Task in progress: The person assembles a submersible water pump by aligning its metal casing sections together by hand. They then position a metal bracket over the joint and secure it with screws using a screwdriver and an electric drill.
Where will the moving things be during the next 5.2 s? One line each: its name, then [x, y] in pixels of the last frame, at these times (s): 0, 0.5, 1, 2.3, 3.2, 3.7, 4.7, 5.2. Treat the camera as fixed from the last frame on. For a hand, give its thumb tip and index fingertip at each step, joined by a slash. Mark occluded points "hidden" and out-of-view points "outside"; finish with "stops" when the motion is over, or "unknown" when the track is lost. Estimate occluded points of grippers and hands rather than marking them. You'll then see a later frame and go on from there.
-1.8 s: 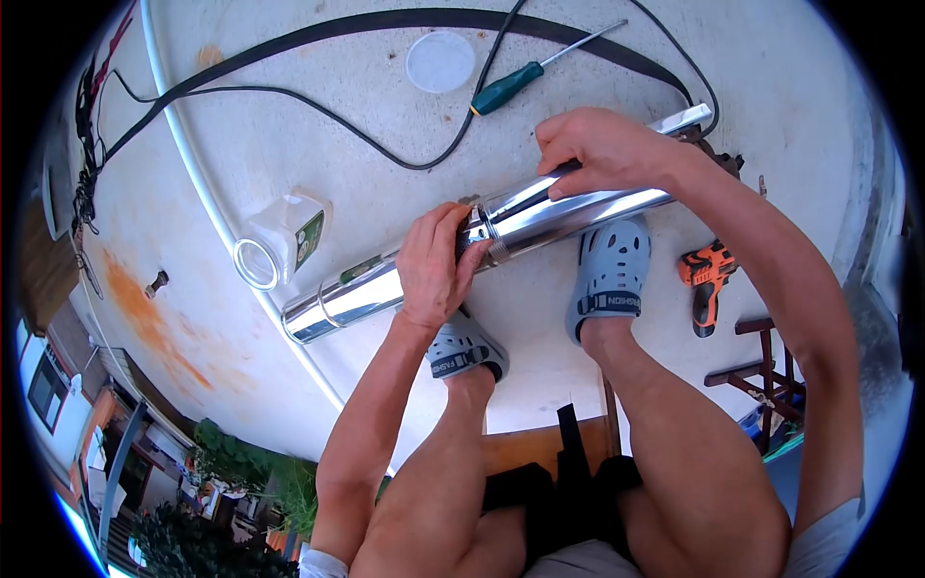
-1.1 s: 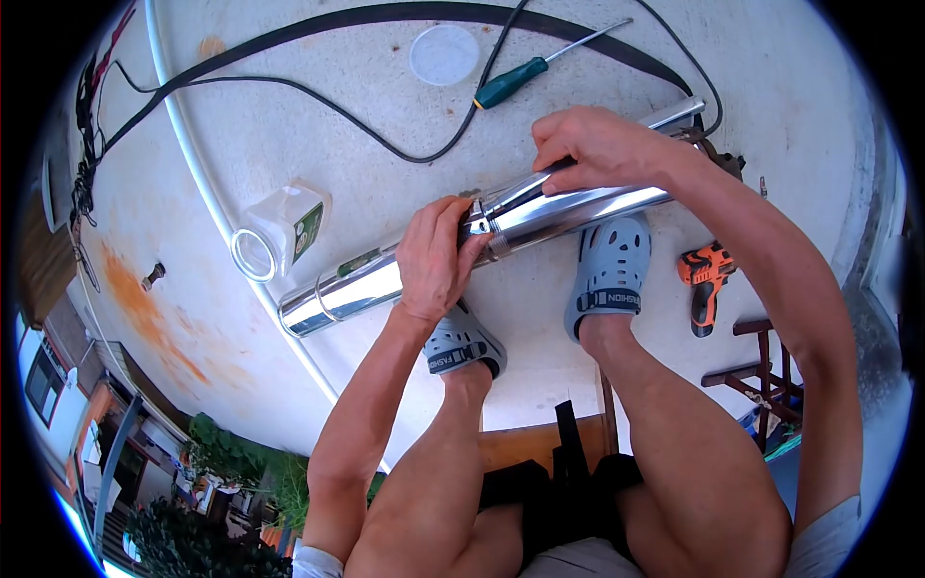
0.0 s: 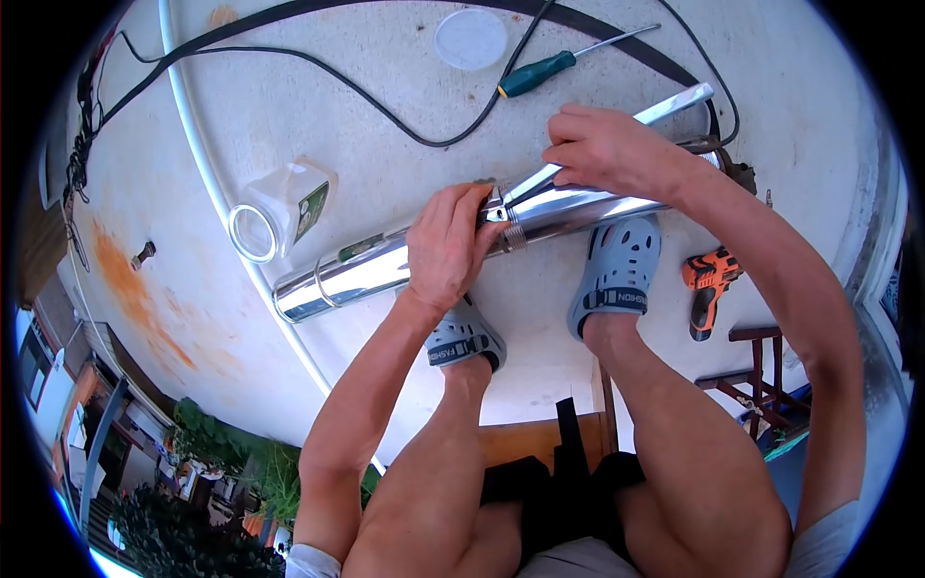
long shiny metal bracket strip: [604, 149] [607, 167] [608, 170] [599, 183] [616, 171] [598, 173] [590, 178] [588, 187]
left hand: [505, 227]/[486, 188] [505, 228]/[487, 189] [497, 221]/[485, 192] [491, 222]/[489, 195] [495, 219]/[494, 196] [495, 218]/[487, 196] [499, 237]/[480, 203] [484, 233]/[482, 216]
right hand: [565, 184]/[552, 163] [564, 197]/[561, 178] [565, 200]/[559, 180] [562, 209]/[558, 188] [562, 205]/[567, 188] [564, 206]/[552, 176] [566, 217]/[550, 192] [562, 215]/[552, 194]

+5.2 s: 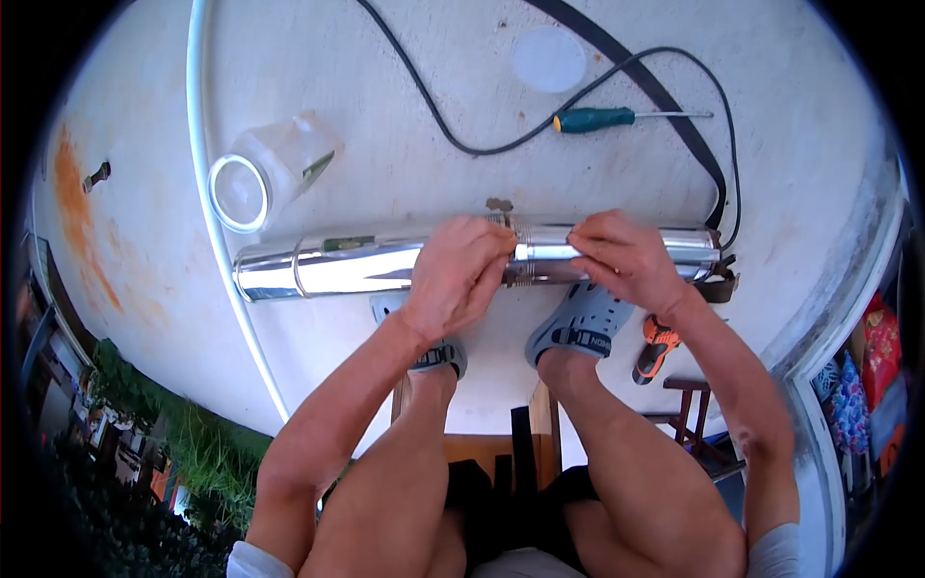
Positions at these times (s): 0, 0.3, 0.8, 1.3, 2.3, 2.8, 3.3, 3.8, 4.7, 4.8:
long shiny metal bracket strip: [616, 251] [614, 252] [614, 261] [613, 270] [590, 263] [613, 270] [617, 265] [620, 260] [608, 270] [610, 273]
small metal screw: hidden hidden hidden hidden hidden [548, 255] [544, 261] [537, 261] [517, 265] [517, 265]
left hand: [502, 263]/[508, 247] [500, 265]/[508, 246] [508, 273]/[510, 255] [507, 278]/[508, 258] [476, 283]/[506, 247] [480, 262]/[503, 240] [485, 269]/[488, 222] [503, 261]/[510, 240] stops
right hand: [580, 266]/[578, 245] [578, 266]/[576, 245] [580, 260]/[574, 242] [551, 125]/[545, 115] [518, 121]/[516, 105] [557, 258]/[557, 250] [554, 266]/[554, 258] [549, 270]/[550, 261] [527, 278]/[525, 277] [527, 278]/[526, 278]

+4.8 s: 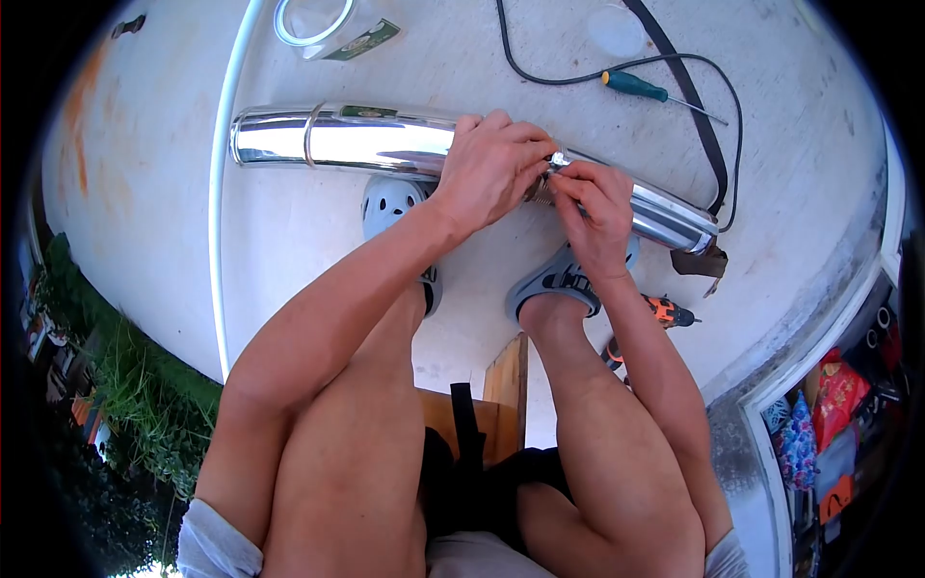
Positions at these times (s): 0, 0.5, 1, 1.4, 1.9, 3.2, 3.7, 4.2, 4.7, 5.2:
long shiny metal bracket strip: [639, 198] [639, 201] [644, 199] [648, 199] [639, 194] [624, 196] [622, 196] [622, 193] [606, 187] [601, 177]
orange and black cordless drill: [656, 315] [656, 315] [656, 315] [656, 315] [654, 328] [641, 270] [646, 269] [596, 263] [571, 261] [544, 216]
right hand: [555, 191]/[558, 184] [561, 198]/[558, 186] [582, 205]/[578, 191] [647, 344]/[675, 338] [632, 316]/[666, 321] [624, 288]/[640, 273] [626, 290]/[643, 274] [593, 301]/[618, 269] [651, 293]/[641, 252] [607, 300]/[603, 262]

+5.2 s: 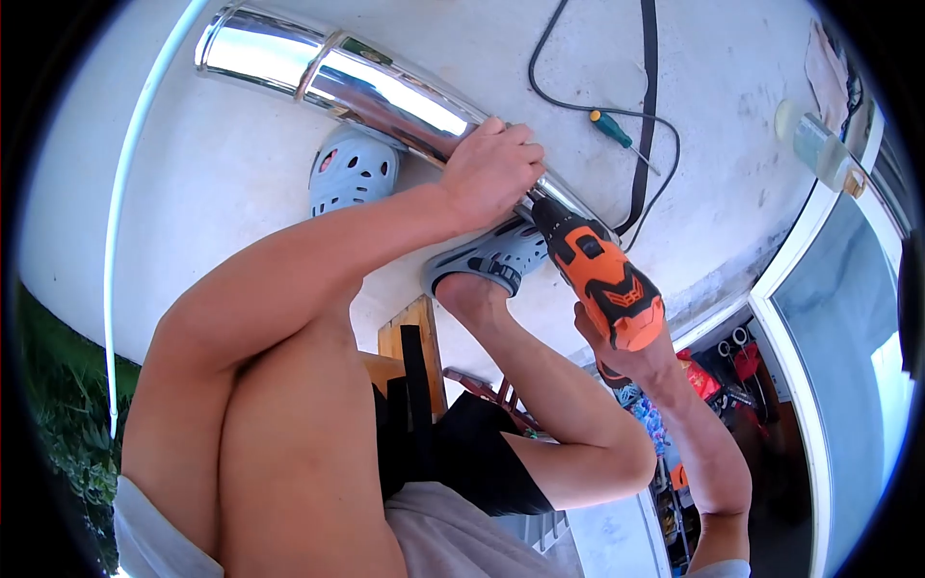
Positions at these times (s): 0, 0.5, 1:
orange and black cordless drill: [601, 280] [605, 280] [569, 302]
right hand: [576, 316]/[582, 290] [584, 312]/[586, 286] [564, 330]/[587, 295]

